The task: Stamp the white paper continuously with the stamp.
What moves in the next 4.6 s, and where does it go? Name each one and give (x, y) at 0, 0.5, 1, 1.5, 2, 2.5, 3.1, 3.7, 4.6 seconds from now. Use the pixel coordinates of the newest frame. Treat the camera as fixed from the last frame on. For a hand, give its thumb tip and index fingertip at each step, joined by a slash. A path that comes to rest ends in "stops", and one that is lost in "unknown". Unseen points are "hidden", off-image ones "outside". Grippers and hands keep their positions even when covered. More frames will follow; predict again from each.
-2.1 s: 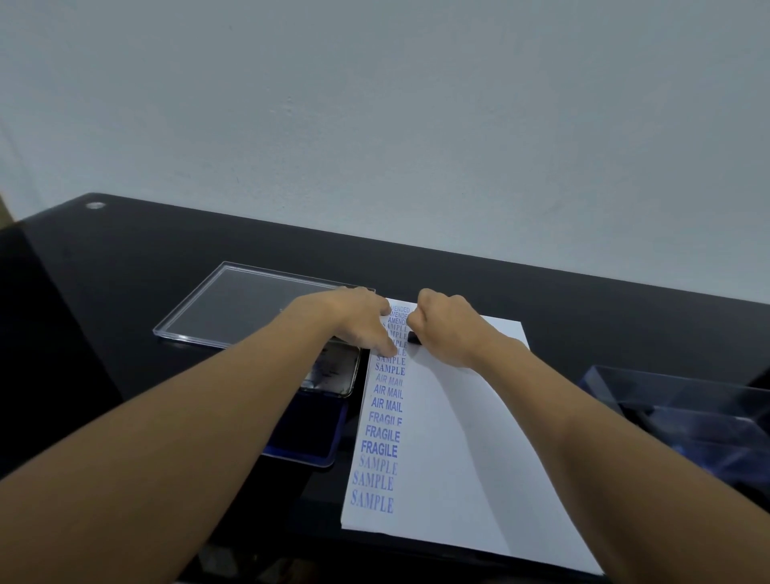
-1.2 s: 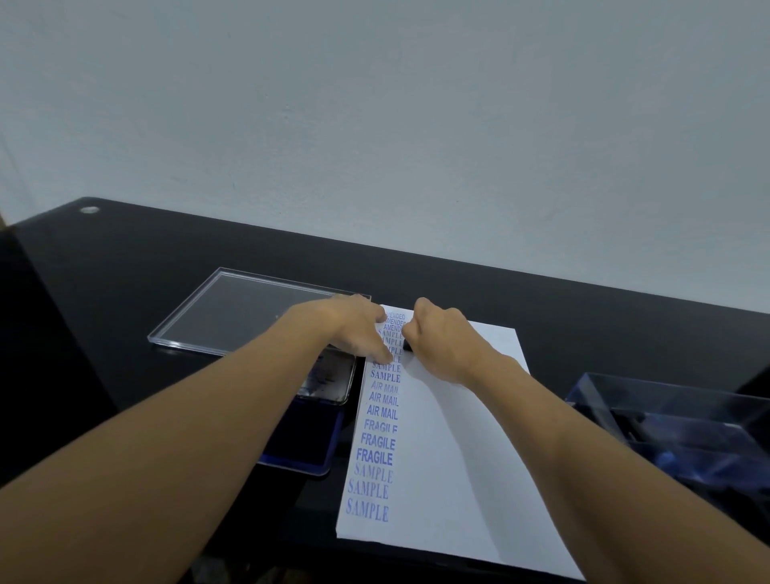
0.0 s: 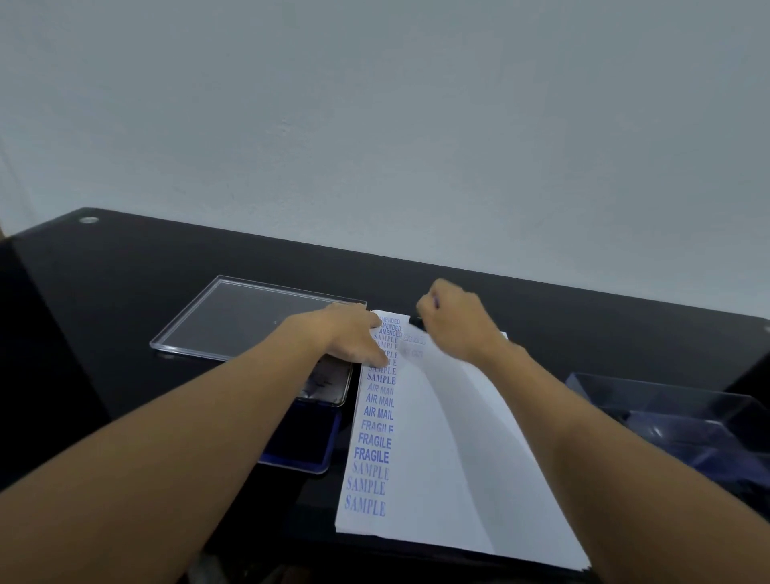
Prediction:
rubber stamp with blue handle and black base: (423, 317) (468, 297) (480, 300) (452, 304) (365, 355) (328, 406) hidden hidden hidden
left hand: (386, 358)/(377, 324) (356, 309)/(355, 287) (328, 308)/(330, 283) (281, 319)/(281, 286) (223, 361)/(229, 329) (204, 409)/(217, 380) (204, 413)/(217, 384) (205, 414)/(219, 387) (205, 416)/(218, 391)
right hand: (429, 297)/(434, 314) (469, 277)/(468, 287) (483, 283)/(479, 292) (456, 291)/(470, 313) (352, 314)/(389, 350) (323, 388)/(327, 395) (302, 408)/(315, 412) stops

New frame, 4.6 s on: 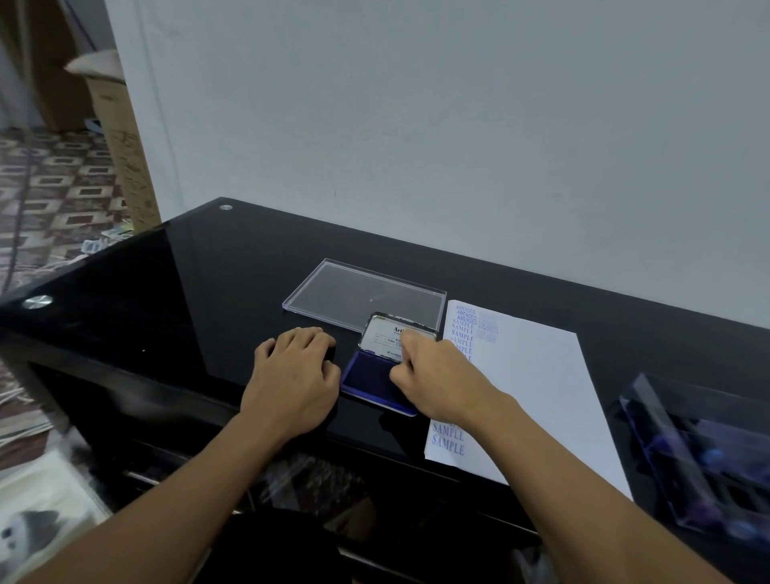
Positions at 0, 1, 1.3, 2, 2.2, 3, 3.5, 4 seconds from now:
left hand: (325, 361)/(332, 345) (327, 359)/(333, 342) (326, 360)/(332, 343) (327, 360)/(333, 342) (327, 360)/(333, 343) (326, 359)/(332, 341) (326, 356)/(333, 340) (381, 313)/(387, 308)

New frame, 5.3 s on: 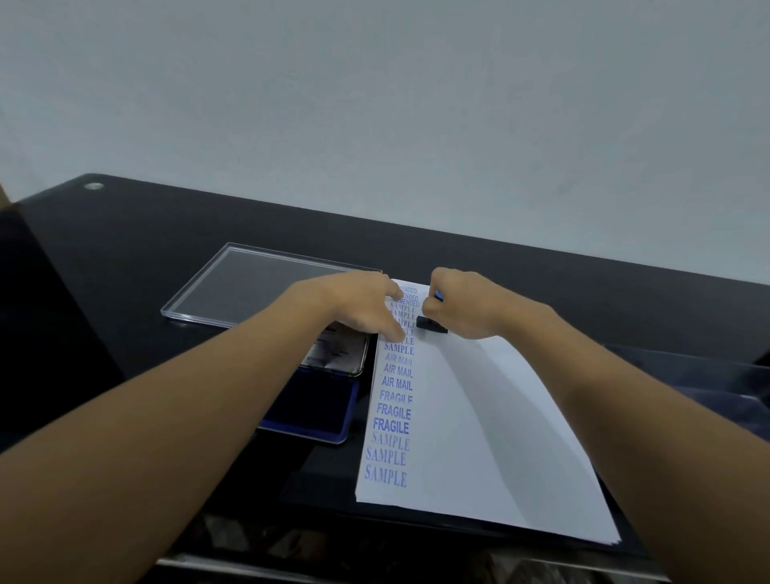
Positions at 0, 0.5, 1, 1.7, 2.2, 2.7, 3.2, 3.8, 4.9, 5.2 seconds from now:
rubber stamp with blue handle and black base: (432, 318) (425, 323) (422, 325) (421, 327) (420, 326) (420, 326) (420, 326) (484, 273) (482, 281) (488, 276)
left hand: (402, 331)/(402, 286) (404, 337)/(400, 290) (405, 339)/(401, 290) (406, 342)/(400, 296) (403, 340)/(401, 291) (405, 340)/(401, 291) (406, 342)/(400, 293) (405, 336)/(401, 284) (367, 283)/(370, 263) (366, 277)/(366, 251)
right hand: (425, 299)/(437, 304) (422, 305)/(434, 305) (423, 305)/(435, 306) (419, 304)/(430, 307) (418, 304)/(430, 306) (417, 307)/(429, 306) (418, 303)/(430, 304) (474, 266)/(477, 273) (480, 265)/(484, 271) (485, 260)/(488, 267)

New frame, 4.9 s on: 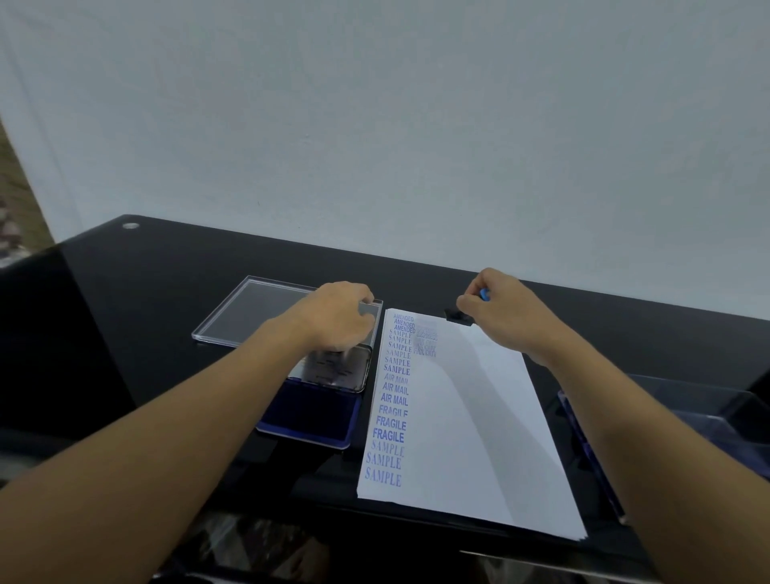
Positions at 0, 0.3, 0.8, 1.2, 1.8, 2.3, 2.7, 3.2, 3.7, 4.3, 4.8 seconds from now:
rubber stamp with blue handle and black base: (467, 309) (471, 305) (400, 333) (346, 392) (282, 382) hidden hidden hidden hidden hidden hidden
left hand: (368, 310)/(371, 294) (368, 306)/(368, 284) (290, 335)/(289, 315) (241, 384)/(245, 363) (238, 389)/(246, 364) (236, 390)/(247, 366) (234, 390)/(246, 370) stops
right hand: (464, 296)/(468, 301) (468, 291)/(471, 297) (401, 324)/(411, 339) (334, 378)/(341, 381) (265, 384)/(284, 382) (273, 389)/(282, 392) (277, 393)/(284, 393) (277, 391)/(282, 390) (275, 391)/(282, 392) (276, 393)/(280, 391) (291, 363)/(302, 367)

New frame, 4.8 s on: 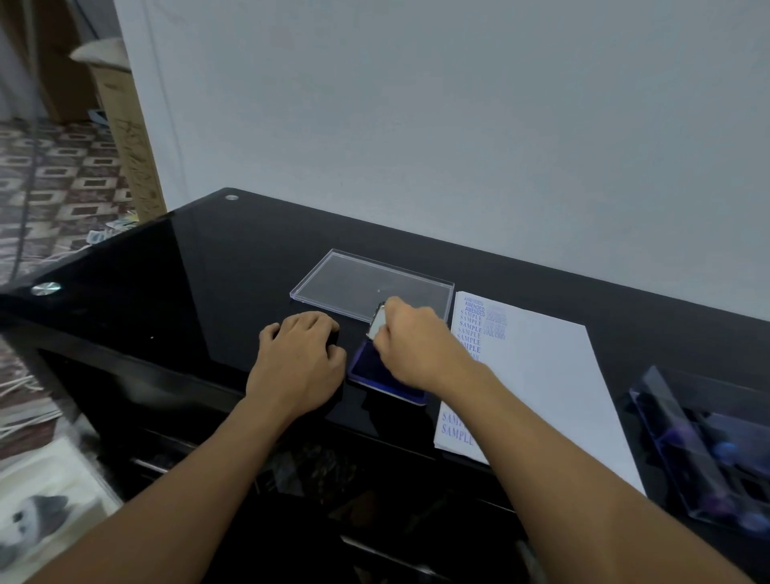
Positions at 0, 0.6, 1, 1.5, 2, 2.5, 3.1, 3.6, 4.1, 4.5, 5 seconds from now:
left hand: (330, 344)/(336, 332) (331, 346)/(336, 330) (331, 346)/(335, 330) (332, 345)/(336, 329) (332, 344)/(336, 329) (332, 343)/(335, 331) (333, 346)/(336, 332) (331, 347)/(334, 332) (332, 346)/(335, 330) (330, 344)/(335, 328) (435, 282)/(437, 279)
right hand: (383, 325)/(393, 330) (388, 341)/(396, 343) (390, 342)/(398, 348) (392, 341)/(399, 346) (388, 342)/(393, 344) (393, 342)/(401, 339) (406, 358)/(414, 360) (406, 359)/(416, 359) (405, 356)/(413, 358) (411, 345)/(422, 352) (539, 318)/(549, 321)

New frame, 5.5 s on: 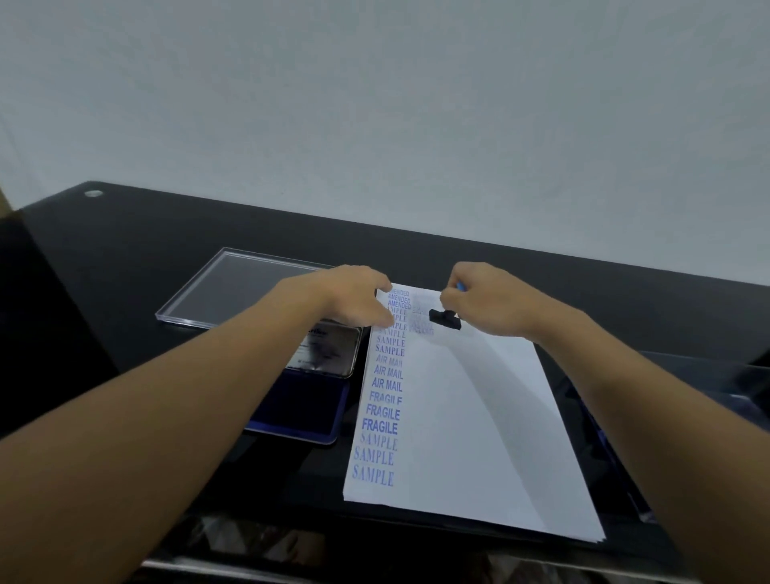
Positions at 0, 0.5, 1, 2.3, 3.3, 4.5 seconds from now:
rubber stamp with blue handle and black base: (448, 312) (424, 324) (414, 333) (407, 338) stops
left hand: (392, 317)/(391, 282) (393, 334)/(392, 291) (391, 338)/(392, 292) (391, 353)/(390, 295) stops
right hand: (444, 292)/(451, 301) (415, 310)/(427, 310) (406, 318)/(418, 316) (407, 314)/(414, 315) stops

